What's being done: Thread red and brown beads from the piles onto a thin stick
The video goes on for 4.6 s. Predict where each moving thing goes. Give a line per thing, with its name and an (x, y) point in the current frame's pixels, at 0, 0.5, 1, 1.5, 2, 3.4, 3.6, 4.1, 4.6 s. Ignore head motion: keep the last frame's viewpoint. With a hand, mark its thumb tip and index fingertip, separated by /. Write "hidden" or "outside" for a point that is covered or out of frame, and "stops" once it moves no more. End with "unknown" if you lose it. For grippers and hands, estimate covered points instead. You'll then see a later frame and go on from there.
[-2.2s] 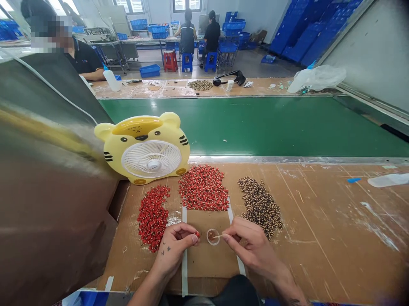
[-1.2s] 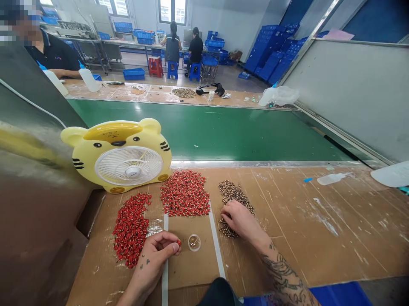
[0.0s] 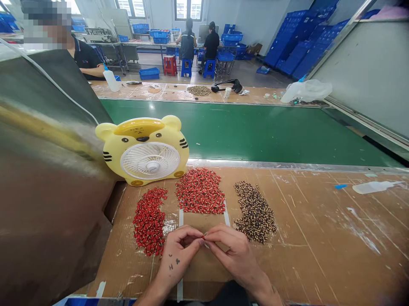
red bead: hidden hidden hidden hidden hidden hidden hidden (189, 242) (197, 234)
left hand: (205, 239)/(206, 240) (204, 242)/(207, 243) (198, 235)/(206, 234) (178, 202)/(184, 201) (163, 215)/(169, 214) (163, 226)/(167, 231) (171, 227)/(178, 223) (188, 242)/(186, 241) (197, 236)/(197, 232)
right hand: (208, 240)/(204, 244) (208, 242)/(204, 246) (207, 234)/(204, 235) (224, 228)/(221, 229) (217, 236)/(214, 232) (215, 235)/(216, 242) (213, 238)/(214, 244) (213, 237)/(214, 244) (212, 233)/(214, 241)

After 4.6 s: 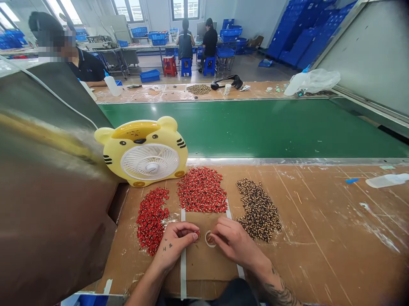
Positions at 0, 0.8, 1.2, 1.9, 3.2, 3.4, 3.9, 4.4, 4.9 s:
red bead: (198, 233) (200, 233) (202, 236) (202, 236) (200, 238) (205, 237) (206, 237) (205, 237) (205, 241)
brown bead: hidden hidden hidden hidden hidden (228, 229) (209, 236) (207, 236) (206, 240)
left hand: (198, 235)/(198, 231) (202, 235)/(202, 232) (204, 237)/(204, 236) (203, 238)/(203, 236) (201, 239)/(201, 237) (206, 238)/(206, 235) (206, 239)/(208, 237) (203, 239)/(208, 238) (203, 241)/(208, 242)
right hand: (214, 232)/(216, 240) (223, 232)/(224, 240) (219, 233)/(219, 240) (221, 232)/(221, 240) (243, 218)/(241, 223) (230, 230)/(228, 234) (212, 238)/(211, 245) (210, 238)/(207, 241) (209, 240)/(206, 242)

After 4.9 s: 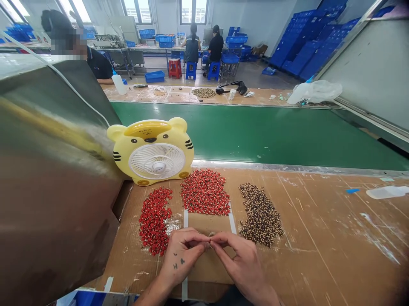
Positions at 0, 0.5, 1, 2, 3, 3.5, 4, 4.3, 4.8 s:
left hand: (207, 242)/(213, 243) (180, 199)/(186, 198) (168, 207)/(175, 207) (174, 209)/(175, 211) (181, 215)/(188, 218) (200, 236)/(202, 233) (204, 235)/(204, 231) (208, 238)/(207, 235) (209, 238)/(208, 235)
right hand: (214, 241)/(211, 244) (228, 233)/(225, 227) (223, 237)/(220, 234) (218, 240)/(220, 248) (221, 238)/(223, 248) (220, 239)/(225, 248) (226, 238)/(227, 247) stops

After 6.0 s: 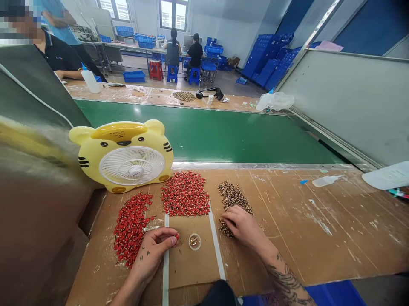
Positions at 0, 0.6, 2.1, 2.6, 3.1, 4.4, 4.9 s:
red bead: (177, 237) (180, 239) (189, 243) (188, 243) (187, 243) (178, 226) hidden
brown bead: hidden hidden (190, 242) (190, 242) (189, 242) (179, 226) hidden
left hand: (178, 238)/(177, 235) (181, 241)/(180, 238) (189, 246)/(188, 244) (188, 243)/(187, 241) (187, 245)/(189, 243) (174, 224)/(177, 224) (165, 188)/(171, 185)
right hand: (227, 217)/(223, 221) (224, 217)/(222, 223) (190, 244)/(189, 246) (194, 245)/(190, 247) (193, 246)/(187, 246) (188, 235)/(184, 233) (202, 244)/(198, 245)

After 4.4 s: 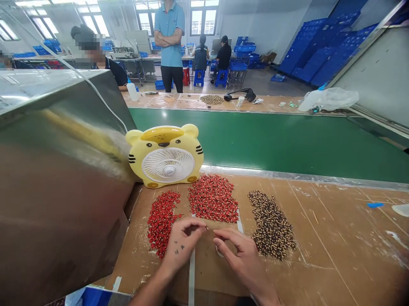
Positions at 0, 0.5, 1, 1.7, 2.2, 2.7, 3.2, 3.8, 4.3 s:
red bead: hidden hidden hidden hidden (209, 235) (211, 238) (211, 236) (213, 246) (212, 240)
left hand: (203, 225)/(206, 225) (193, 189)/(199, 187) (181, 217)/(184, 220) (198, 223)/(203, 222) (209, 238)/(208, 234) (213, 242)/(210, 234) (213, 236)/(211, 236) (216, 247)/(214, 243) (214, 243)/(211, 237)
right hand: (217, 239)/(213, 237) (233, 252)/(227, 252) (230, 246)/(227, 243) (226, 247)/(229, 254) (222, 245)/(225, 253) (225, 244)/(227, 252) (224, 244)/(230, 255) stops

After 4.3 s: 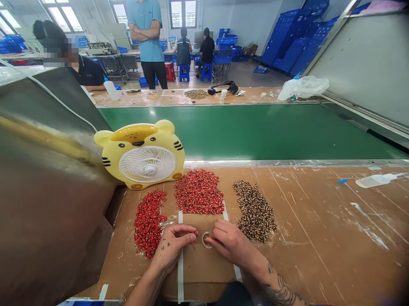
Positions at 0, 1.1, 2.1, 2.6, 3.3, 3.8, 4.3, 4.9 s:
red bead: (196, 234) (200, 238) (197, 238) (195, 237) (203, 235) (205, 239) (205, 240) (203, 244)
brown bead: hidden hidden hidden hidden (220, 227) (207, 237) (207, 239) (204, 242)
left hand: (198, 236)/(196, 231) (202, 241)/(202, 237) (198, 239)/(198, 235) (196, 237)/(196, 235) (203, 236)/(204, 234) (205, 240)/(210, 239) (204, 241)/(206, 242) (200, 245)/(204, 247)
right hand: (208, 235)/(216, 244) (212, 234)/(217, 243) (230, 220)/(229, 225) (241, 219)/(240, 226) (221, 229)/(219, 229) (205, 240)/(203, 239) (207, 240)/(203, 241) (204, 245)/(201, 247)

